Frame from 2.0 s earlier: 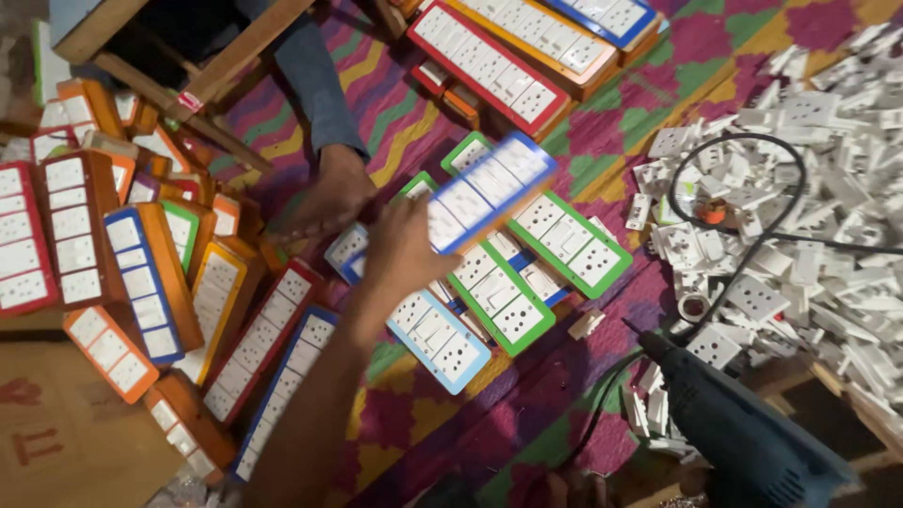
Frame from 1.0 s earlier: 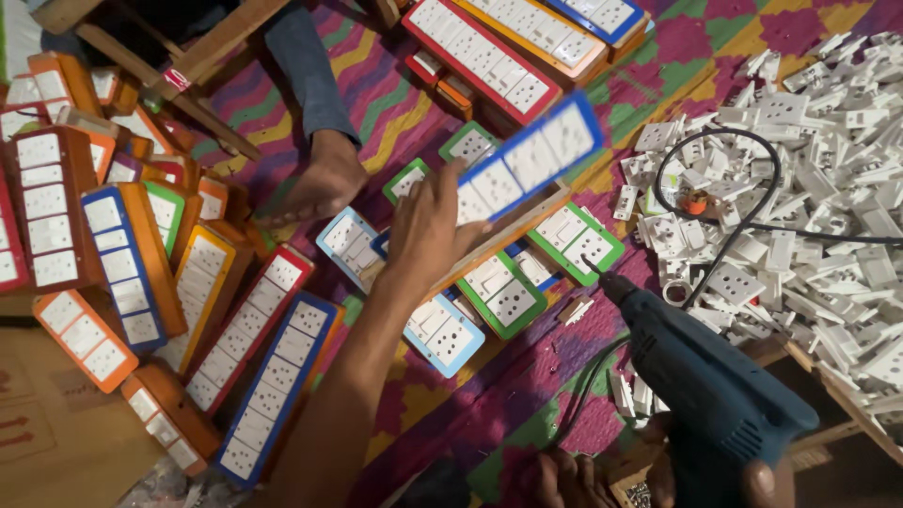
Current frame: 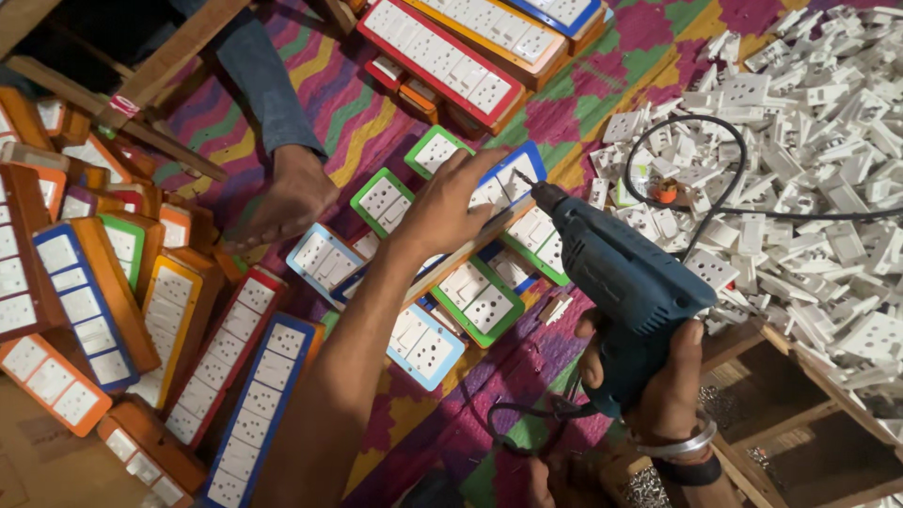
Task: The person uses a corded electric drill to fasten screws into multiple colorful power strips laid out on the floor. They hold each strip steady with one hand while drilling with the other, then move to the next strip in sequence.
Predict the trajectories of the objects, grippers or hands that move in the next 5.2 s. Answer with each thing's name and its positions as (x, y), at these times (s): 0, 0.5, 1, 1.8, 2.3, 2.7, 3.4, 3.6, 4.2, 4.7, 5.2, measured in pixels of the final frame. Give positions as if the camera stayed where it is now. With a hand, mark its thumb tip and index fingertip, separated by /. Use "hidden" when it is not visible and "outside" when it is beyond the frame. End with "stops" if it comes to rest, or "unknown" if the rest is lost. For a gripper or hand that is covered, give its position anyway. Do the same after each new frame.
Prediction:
teal corded electric drill: (631, 282) (630, 282) (625, 283) (612, 296) (614, 294) (601, 319) (580, 330) (573, 324) (545, 336) (541, 337) (543, 345)
left hand: (489, 207)/(504, 147) (489, 209)/(504, 150) (490, 207)/(506, 152) (491, 202)/(493, 165) (489, 206)/(493, 167) (467, 225)/(468, 182) (457, 237)/(460, 192) (453, 229)/(454, 194) (432, 246)/(430, 215) (428, 246)/(423, 222) (413, 268)/(416, 228)
right hand: (709, 329)/(605, 285) (711, 318)/(611, 281) (699, 319)/(604, 282) (694, 342)/(594, 299) (687, 332)/(589, 299) (678, 368)/(580, 321) (653, 372)/(570, 322) (640, 360)/(555, 319) (613, 384)/(542, 335) (607, 378)/(533, 330) (603, 390)/(534, 340)

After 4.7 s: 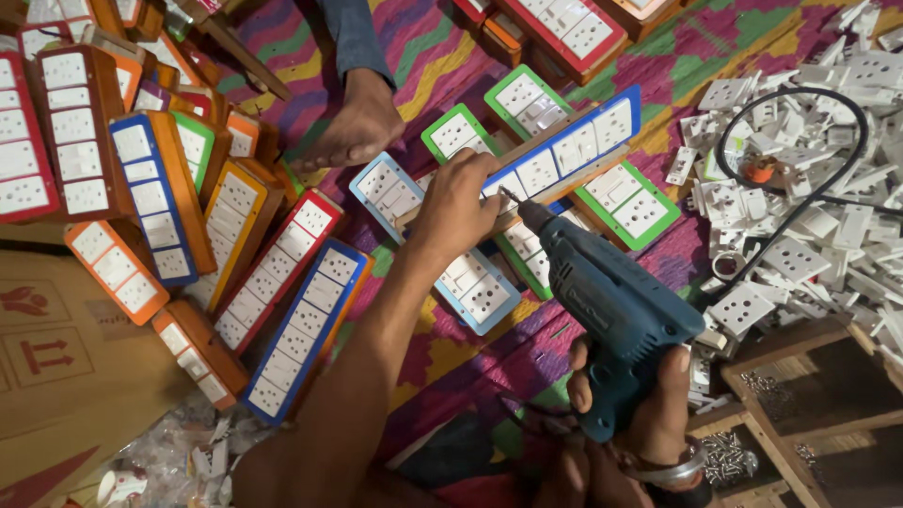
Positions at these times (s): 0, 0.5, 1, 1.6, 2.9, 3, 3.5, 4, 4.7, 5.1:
teal corded electric drill: (618, 303) (619, 312) (581, 309) (564, 319) (574, 314) (574, 314) (568, 311) (544, 321) (659, 344) (784, 377)
dark blue power strip faceplate: (525, 172) (528, 175) (522, 173) (525, 172) (531, 169) (530, 170) (526, 169) (527, 170) (533, 166) (546, 174)
left hand: (496, 196)/(496, 169) (478, 216)/(489, 174) (472, 209)/(470, 177) (453, 218)/(456, 186) (454, 218)/(453, 189) (453, 217)/(453, 189) (447, 228)/(453, 187) (436, 225)/(430, 202) (515, 184)/(510, 139) (643, 114)/(667, 91)
right hand: (696, 355)/(604, 296) (688, 367)/(603, 307) (644, 360)/(574, 306) (625, 372)/(560, 316) (637, 361)/(565, 310) (634, 359)/(567, 308) (628, 362)/(564, 308) (599, 366)/(534, 327) (734, 405)/(639, 338) (884, 470)/(724, 370)

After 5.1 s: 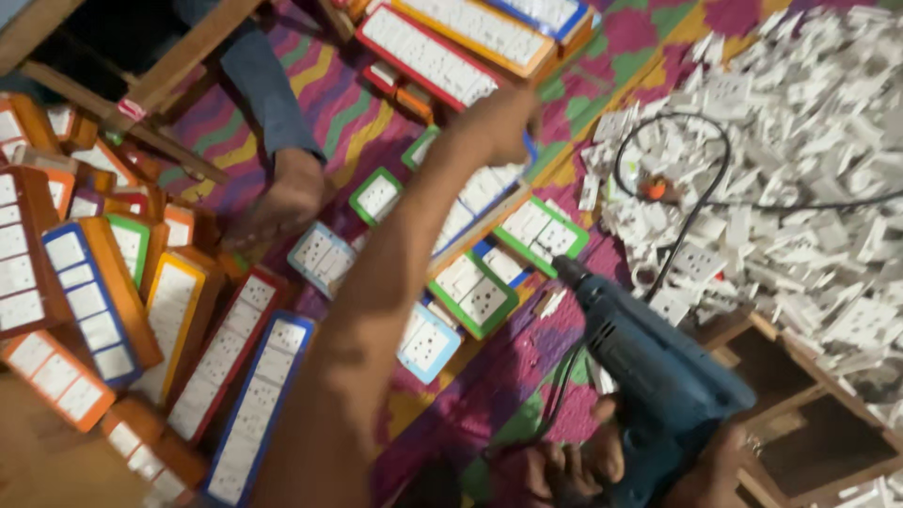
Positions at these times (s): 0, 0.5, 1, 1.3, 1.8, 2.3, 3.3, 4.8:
teal corded electric drill: (663, 371) (679, 358) (673, 328) (595, 309) (608, 260) (596, 258) (580, 277) (580, 273)
dark blue power strip faceplate: (451, 219) (417, 184) (415, 233) (416, 249) (413, 236) stops
left hand: (521, 155)/(537, 133) (331, 212)/(298, 180) (327, 307)/(322, 274) (405, 264)/(400, 219) (488, 194)/(485, 154) (484, 193)/(482, 159) (468, 210)/(462, 178) (465, 210)/(463, 175)
right hand: (747, 443)/(620, 374) (779, 408)/(644, 353) (766, 370)/(645, 338) (798, 315)/(669, 286) (679, 294)/(598, 271) (664, 281)/(586, 265) (646, 296)/(565, 284) (646, 293)/(564, 284)

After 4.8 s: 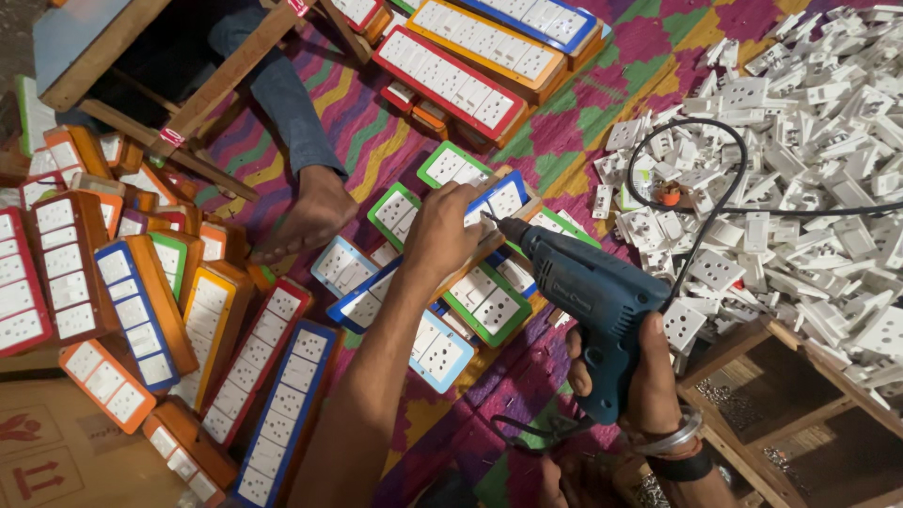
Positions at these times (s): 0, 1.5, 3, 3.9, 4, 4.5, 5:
teal corded electric drill: (595, 292) (567, 326) (560, 341) (549, 349) (534, 355) (516, 354) (506, 360)
dark blue power strip faceplate: (427, 251) (434, 246) (439, 253) stops
left hand: (481, 227)/(480, 192) (449, 242)/(448, 218) (433, 272)/(436, 229) (418, 285)/(423, 241) (410, 289)/(410, 247) (413, 283)/(406, 255) (393, 294)/(390, 266)
right hand: (663, 314)/(580, 303) (634, 345)/(551, 332) (623, 366)/(549, 333) (608, 373)/(537, 344) (599, 381)/(534, 349) (572, 383)/(510, 358) (563, 394)/(498, 368)

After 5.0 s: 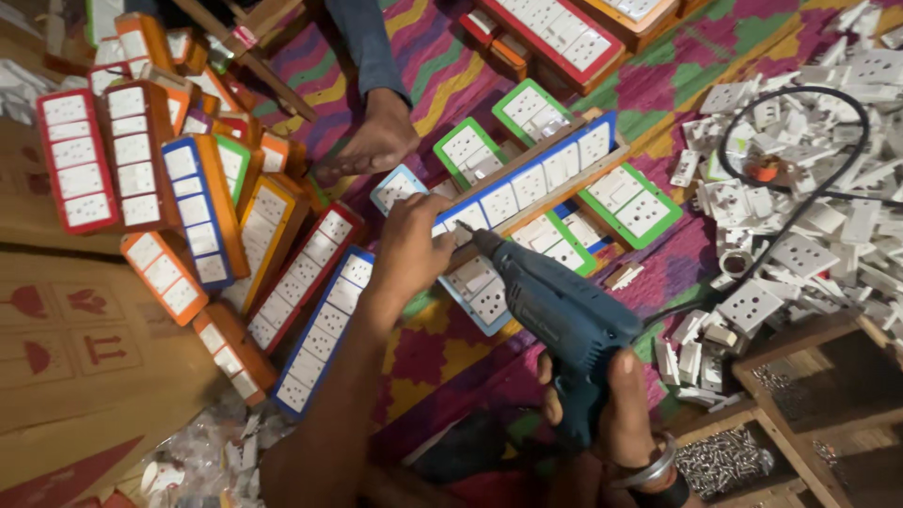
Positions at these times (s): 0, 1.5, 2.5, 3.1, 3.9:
teal corded electric drill: (567, 313) (547, 323) (543, 321) (545, 323) (535, 321)
left hand: (448, 234)/(448, 204) (430, 245)/(432, 211) (429, 240)/(425, 213) stops
right hand: (630, 356)/(554, 322) (607, 372)/(540, 334) (602, 361)/(537, 326) (603, 365)/(539, 331) (590, 359)/(533, 325)

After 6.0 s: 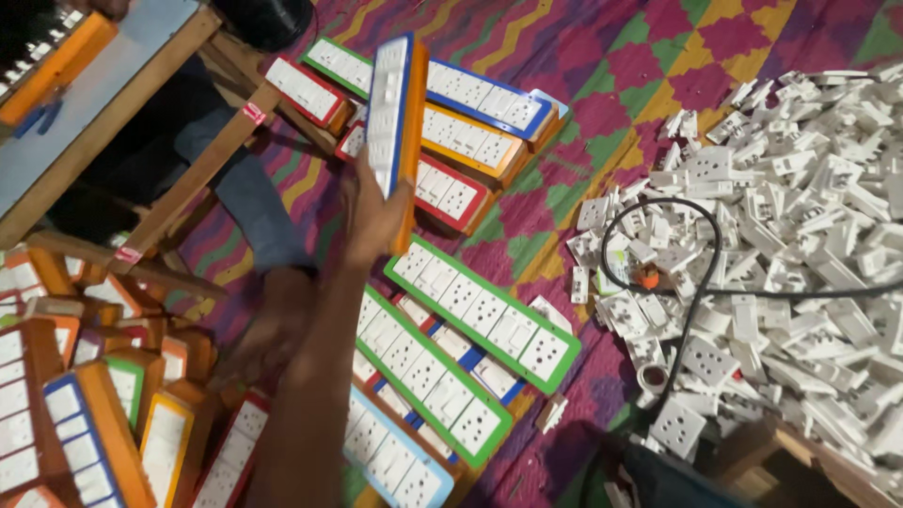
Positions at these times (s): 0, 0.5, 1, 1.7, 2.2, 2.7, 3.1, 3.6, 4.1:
teal corded electric drill: hidden hidden hidden outside outside outside (683, 484) (699, 486) (704, 492)
dark blue power strip faceplate: (388, 130) (394, 106) (342, 162) stops
orange wooden power strip base box: (411, 147) (410, 117) (367, 163) stops
light blue power strip: (367, 444) (367, 444) (367, 444) outside (451, 356) (453, 340) (443, 347) (454, 343) (452, 340)
left hand: (410, 179)/(363, 141) (393, 157)/(378, 108) (388, 349)/(392, 314) outside/(385, 449) (480, 386)/(444, 314) (487, 343)/(447, 287) (488, 335)/(461, 286) (507, 308)/(496, 265) (495, 324)/(469, 273)

